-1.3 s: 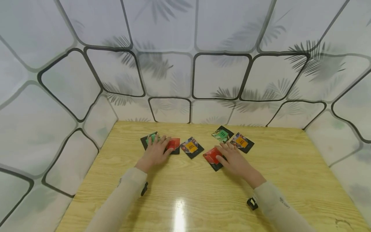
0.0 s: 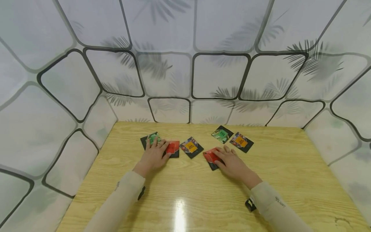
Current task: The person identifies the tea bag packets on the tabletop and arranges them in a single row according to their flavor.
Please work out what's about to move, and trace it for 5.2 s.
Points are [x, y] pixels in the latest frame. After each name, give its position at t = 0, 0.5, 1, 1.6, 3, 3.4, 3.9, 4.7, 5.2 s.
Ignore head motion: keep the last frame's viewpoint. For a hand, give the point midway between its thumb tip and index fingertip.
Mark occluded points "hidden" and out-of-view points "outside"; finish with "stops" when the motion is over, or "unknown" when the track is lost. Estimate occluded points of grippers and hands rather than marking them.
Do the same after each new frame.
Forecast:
red tea bag packet: [170, 150] [171, 154] [171, 161] [172, 167] hidden [172, 168] stops
red tea bag packet: [215, 159] [215, 159] [214, 160] [211, 163] [198, 168] [195, 168] stops
left hand: [170, 147] [170, 152] [170, 158] [171, 165] unknown
right hand: [214, 155] [213, 156] [212, 157] [209, 160] [194, 165] [191, 165] [191, 165] [192, 162] [188, 149]

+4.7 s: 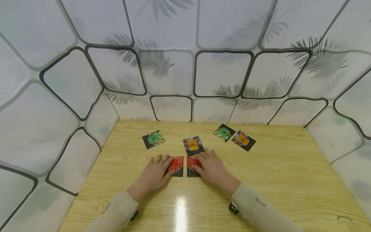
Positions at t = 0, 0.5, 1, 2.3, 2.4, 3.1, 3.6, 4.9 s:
orange and purple tea bag packet: [194, 146] [193, 145] [195, 145] [207, 146] [207, 146] [213, 149] [216, 153] [219, 164]
right hand: [194, 161] [190, 147] [193, 146] [205, 146] [205, 146] [212, 149] [214, 153] [218, 165]

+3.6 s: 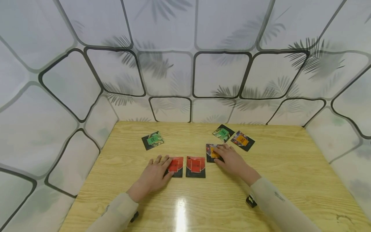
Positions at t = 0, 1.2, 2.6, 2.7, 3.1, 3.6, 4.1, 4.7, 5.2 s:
orange and purple tea bag packet: [216, 153] [219, 164] [218, 167] stops
right hand: [213, 154] [217, 165] [217, 168] [217, 168] [218, 163] [232, 143] [237, 140] [241, 138] [240, 140]

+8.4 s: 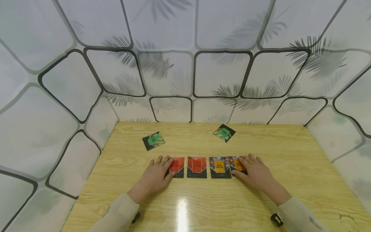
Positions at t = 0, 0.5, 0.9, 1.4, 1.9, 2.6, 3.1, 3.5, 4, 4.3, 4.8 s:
right hand: [235, 165] [236, 165] [236, 166] [236, 165] [234, 151] [228, 136] [226, 132] [224, 132] [226, 133] stops

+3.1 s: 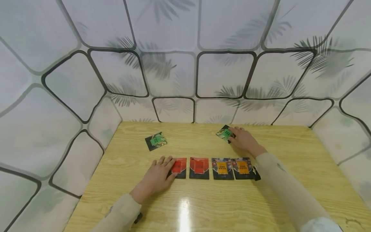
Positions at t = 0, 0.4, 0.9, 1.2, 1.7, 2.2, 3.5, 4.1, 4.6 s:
green tea bag packet: [227, 134] [227, 134] [230, 136] [231, 136] [231, 137] [236, 138] [252, 148] [257, 152] [261, 158]
right hand: [229, 133] [226, 133] [229, 134] [232, 135] [231, 134] [235, 136] [249, 145] [254, 150] [257, 156]

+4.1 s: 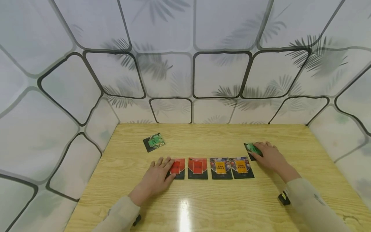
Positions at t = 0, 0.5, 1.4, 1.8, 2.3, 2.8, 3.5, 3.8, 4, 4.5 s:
green tea bag packet: [255, 151] [259, 157] [261, 163] stops
right hand: [252, 149] [255, 155] [257, 161] [257, 163] [258, 164] [257, 163] [216, 143] [190, 137] [180, 135] [164, 139]

